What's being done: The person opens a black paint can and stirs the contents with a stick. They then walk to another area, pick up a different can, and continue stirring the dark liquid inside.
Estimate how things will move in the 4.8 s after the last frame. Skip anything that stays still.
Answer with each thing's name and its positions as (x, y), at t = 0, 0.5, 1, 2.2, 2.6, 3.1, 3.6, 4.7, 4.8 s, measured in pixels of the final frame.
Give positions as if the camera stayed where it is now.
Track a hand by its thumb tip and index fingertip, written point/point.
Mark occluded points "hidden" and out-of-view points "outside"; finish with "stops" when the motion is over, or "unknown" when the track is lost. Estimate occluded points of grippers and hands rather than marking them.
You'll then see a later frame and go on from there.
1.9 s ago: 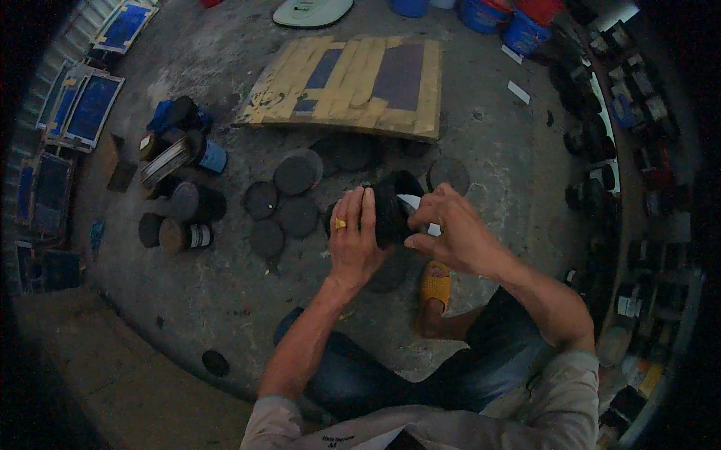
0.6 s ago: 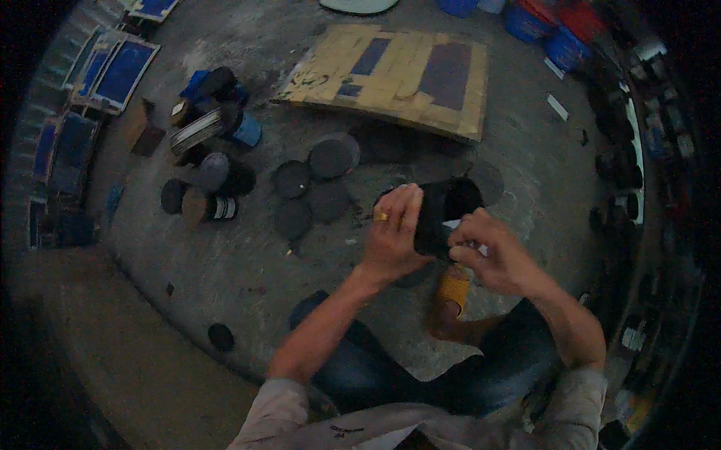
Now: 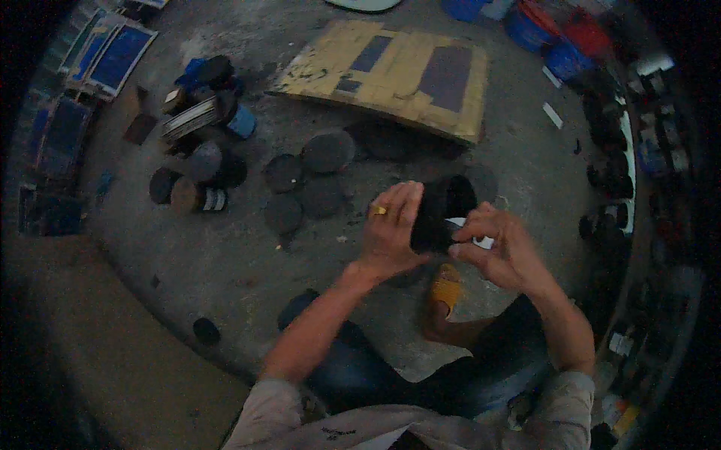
black paint can: (431, 216) (440, 232) (434, 223) (436, 227) (437, 232) (434, 228) (427, 226) (417, 207) (415, 204)
round white paint-stained liner: (469, 231) (469, 258) (470, 246) (472, 247) (476, 260) (476, 253) (491, 247) (540, 250) (549, 249)
left hand: (437, 245)/(418, 188) (428, 257)/(428, 199) (427, 249)/(416, 192) (434, 249)/(419, 199) (436, 252)/(418, 202) (431, 251)/(403, 191) (416, 246)/(393, 187) (405, 239)/(387, 173) (402, 236)/(386, 173)
right hand: (455, 254)/(460, 243) (458, 252)/(458, 244) (461, 246)/(462, 233) (453, 253)/(457, 245) (471, 241)/(476, 234) (480, 236)/(482, 233) (502, 228)/(503, 224) (561, 232)/(570, 220) (577, 226)/(586, 213)

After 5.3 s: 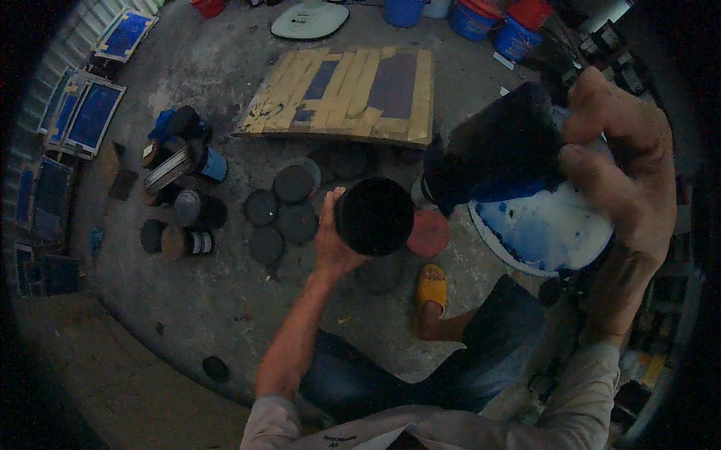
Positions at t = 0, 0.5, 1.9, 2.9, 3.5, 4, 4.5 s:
black paint can: (373, 216) (371, 219) (352, 198) (294, 193) (295, 195) (292, 187) (290, 200)
round white paint-stained liner: (534, 197) (487, 224) (337, 206) (277, 208) (281, 209) (274, 199) (275, 219)
left hand: (380, 242)/(334, 189) (392, 250)/(343, 189) (376, 252)/(330, 202) (306, 216)/(289, 208) (313, 217)/(284, 206) (301, 205)/(294, 198) (319, 231)/(296, 215)
right hand: (572, 176)/(585, 153) (511, 208)/(515, 180) (325, 255)/(331, 193) (650, 256)/(667, 272) (648, 246)/(667, 265) (614, 222)/(636, 214) (613, 247)/(540, 189)

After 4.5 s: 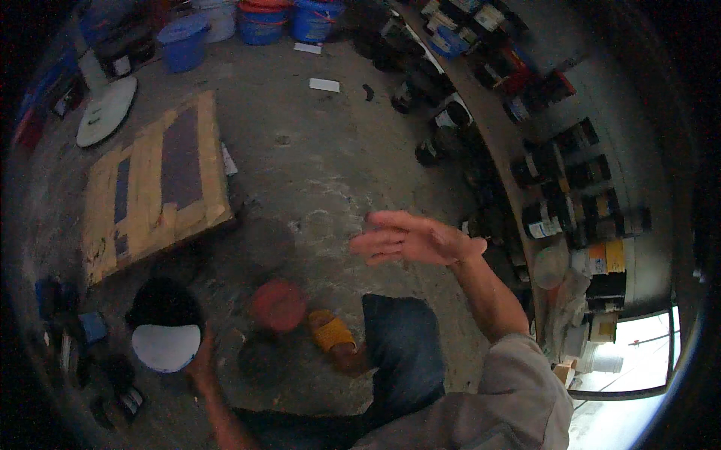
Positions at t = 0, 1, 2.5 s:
black paint can: (166, 319) (225, 335) hidden
round white paint-stained liner: (166, 344) (234, 360) hidden
left hand: (205, 334)/(180, 327) (228, 354)/(189, 333) unknown
right hand: (494, 240)/(364, 213) (396, 378)/(372, 334) (509, 352)/(507, 327)

